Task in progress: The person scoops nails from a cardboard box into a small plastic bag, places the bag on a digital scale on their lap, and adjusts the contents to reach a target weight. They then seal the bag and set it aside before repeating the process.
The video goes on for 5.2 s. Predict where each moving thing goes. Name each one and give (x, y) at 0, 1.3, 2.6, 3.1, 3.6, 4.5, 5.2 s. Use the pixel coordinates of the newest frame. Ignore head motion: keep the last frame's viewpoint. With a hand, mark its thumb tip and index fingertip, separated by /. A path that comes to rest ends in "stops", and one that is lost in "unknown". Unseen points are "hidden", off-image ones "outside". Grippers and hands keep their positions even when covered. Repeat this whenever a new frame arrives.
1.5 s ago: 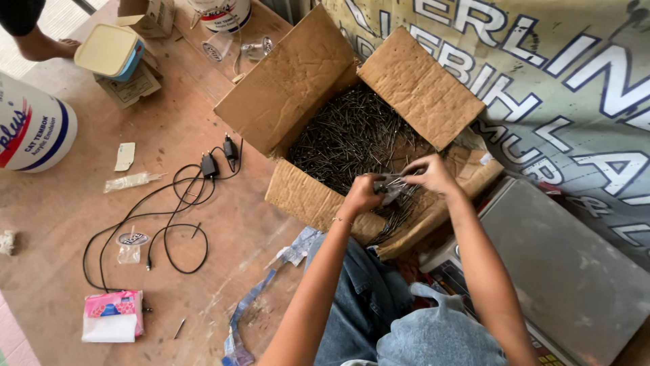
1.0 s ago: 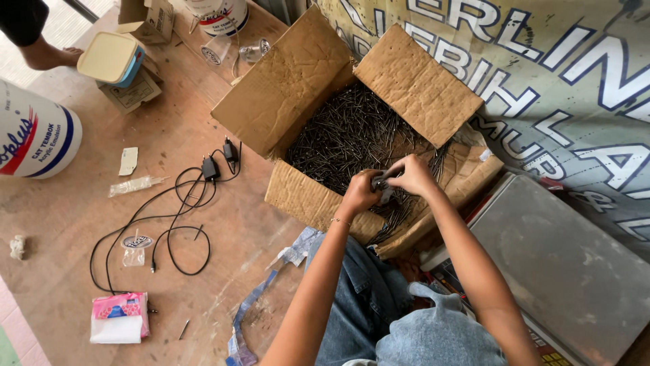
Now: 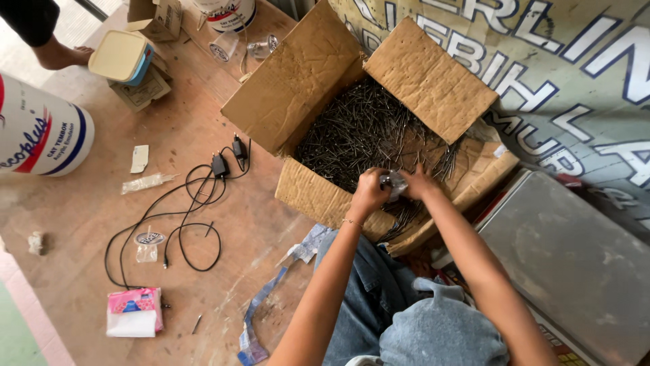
small clear plastic bag of nails: (393, 185) (392, 184) (391, 205) (391, 203) (396, 192) (389, 182) (393, 186)
left hand: (394, 188)/(396, 172) (392, 193)/(401, 173) (390, 213)/(388, 202) (388, 211)/(386, 203) (394, 203)/(397, 187) (388, 191)/(390, 172) (390, 195)/(392, 186)
right hand: (398, 202)/(395, 176) (405, 181)/(401, 170) (349, 168)/(337, 135) (353, 160)/(341, 138) (362, 157)/(359, 146) (396, 183)/(392, 172) (378, 163)/(375, 150)

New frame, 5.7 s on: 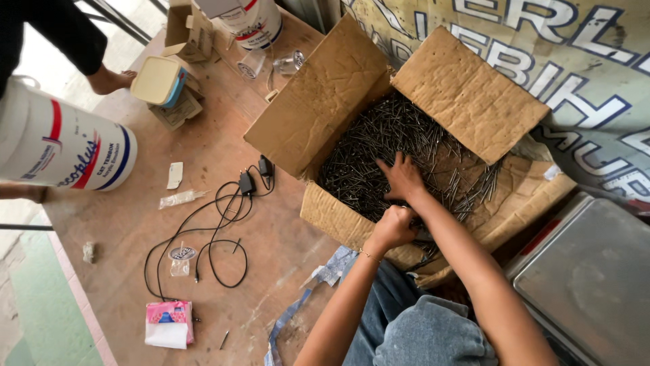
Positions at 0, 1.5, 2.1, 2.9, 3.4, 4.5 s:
small clear plastic bag of nails: (418, 229) (424, 214) (420, 215) (417, 231) (420, 229) (422, 220)
left hand: (422, 236)/(416, 227) (423, 222)/(428, 199) (421, 225)/(426, 203) (417, 235)/(414, 228) (418, 235)/(421, 224) (422, 228)/(430, 212)
right hand: (383, 202)/(374, 160) (430, 208)/(426, 203) (428, 204)/(421, 194) (382, 195)/(374, 160) (390, 189)/(372, 169) (393, 188)/(390, 176)

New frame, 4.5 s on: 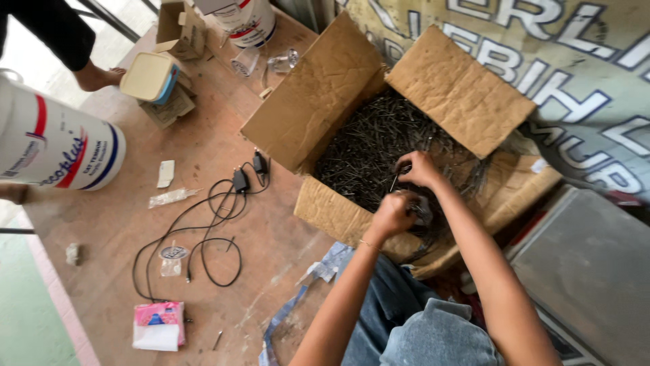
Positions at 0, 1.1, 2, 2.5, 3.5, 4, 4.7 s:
left hand: (420, 219)/(427, 203) (417, 211)/(413, 192) (418, 208)/(420, 188) (412, 204)/(420, 187) (419, 202)/(427, 187) stops
right hand: (390, 181)/(387, 169) (417, 206)/(414, 198) (420, 207)/(423, 200) (433, 177)/(431, 186) (457, 216)/(452, 208) (430, 214)/(424, 205) (434, 222)/(421, 196)

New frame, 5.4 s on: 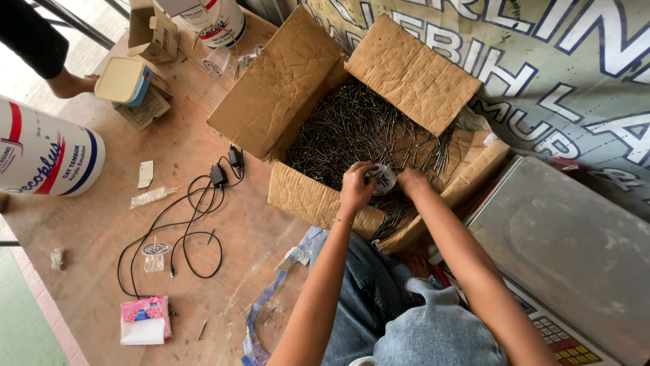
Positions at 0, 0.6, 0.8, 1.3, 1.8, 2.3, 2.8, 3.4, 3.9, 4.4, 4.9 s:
right hand: (405, 186)/(403, 189) (402, 179)/(401, 166) (385, 183)/(384, 170) (370, 176)/(368, 162) (386, 184)/(392, 178) (393, 174)/(404, 149) (416, 192)/(409, 175) (402, 196)/(403, 188) (380, 176)/(380, 169) (396, 230)/(402, 220) (384, 252)/(367, 219)

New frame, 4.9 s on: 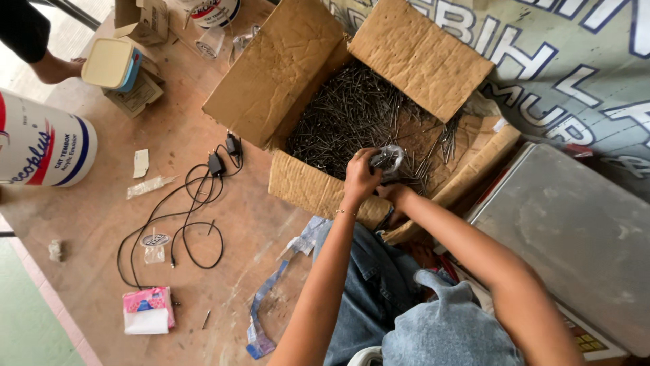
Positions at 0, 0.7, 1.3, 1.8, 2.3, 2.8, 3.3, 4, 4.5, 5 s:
small clear plastic bag of nails: (388, 163) (391, 164) (386, 167) (383, 167) (384, 163) (384, 172) (421, 180) outside (595, 259) (593, 263)
left hand: (381, 171)/(385, 151) (385, 174)/(389, 153) (381, 166)/(386, 148) (379, 169)/(381, 150) (379, 170)/(383, 149) (379, 174)/(381, 154) (410, 167)/(416, 158) (643, 231)/outside (567, 282)/(596, 245) (565, 295)/(598, 245)
right hand: (388, 240)/(370, 206) (387, 226)/(381, 205) (399, 216)/(397, 203) (385, 163)/(380, 156) (401, 159)/(400, 142) (392, 167)/(395, 158) (454, 172)/(459, 165) outside (568, 277)/(586, 272) (598, 284)/(612, 287)

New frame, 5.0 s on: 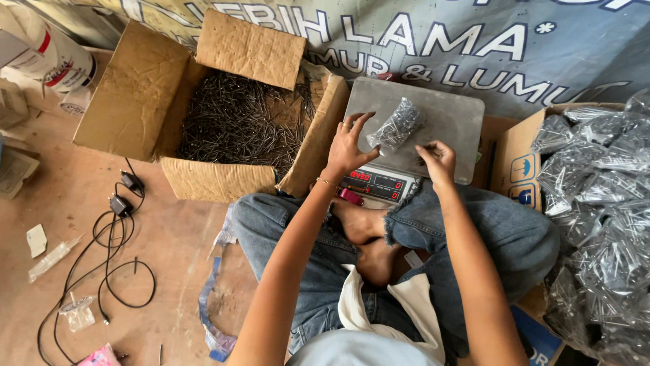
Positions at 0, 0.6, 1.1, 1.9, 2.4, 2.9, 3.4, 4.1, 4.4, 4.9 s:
small clear plastic bag of nails: (396, 127) (396, 127) (400, 123) (398, 128) (397, 125) (396, 126) (376, 130) (390, 122) (395, 114) (412, 128)
left hand: (386, 152)/(380, 108) (383, 155)/(377, 157) (393, 151)/(385, 142) (364, 156)/(364, 157) (409, 157)/(407, 152) (397, 150)/(392, 143) (229, 129)/(207, 122) (383, 139)/(386, 132) (399, 116)/(399, 109) (407, 132)/(411, 119)
right hand: (412, 143)/(421, 142) (409, 145)/(415, 144) (388, 165)/(393, 163) (388, 161)/(390, 162) (413, 136)/(404, 136) (414, 147)/(404, 138) (299, 97)/(283, 108) (386, 151)/(389, 150) (415, 124)/(411, 124) (439, 111)/(436, 113)

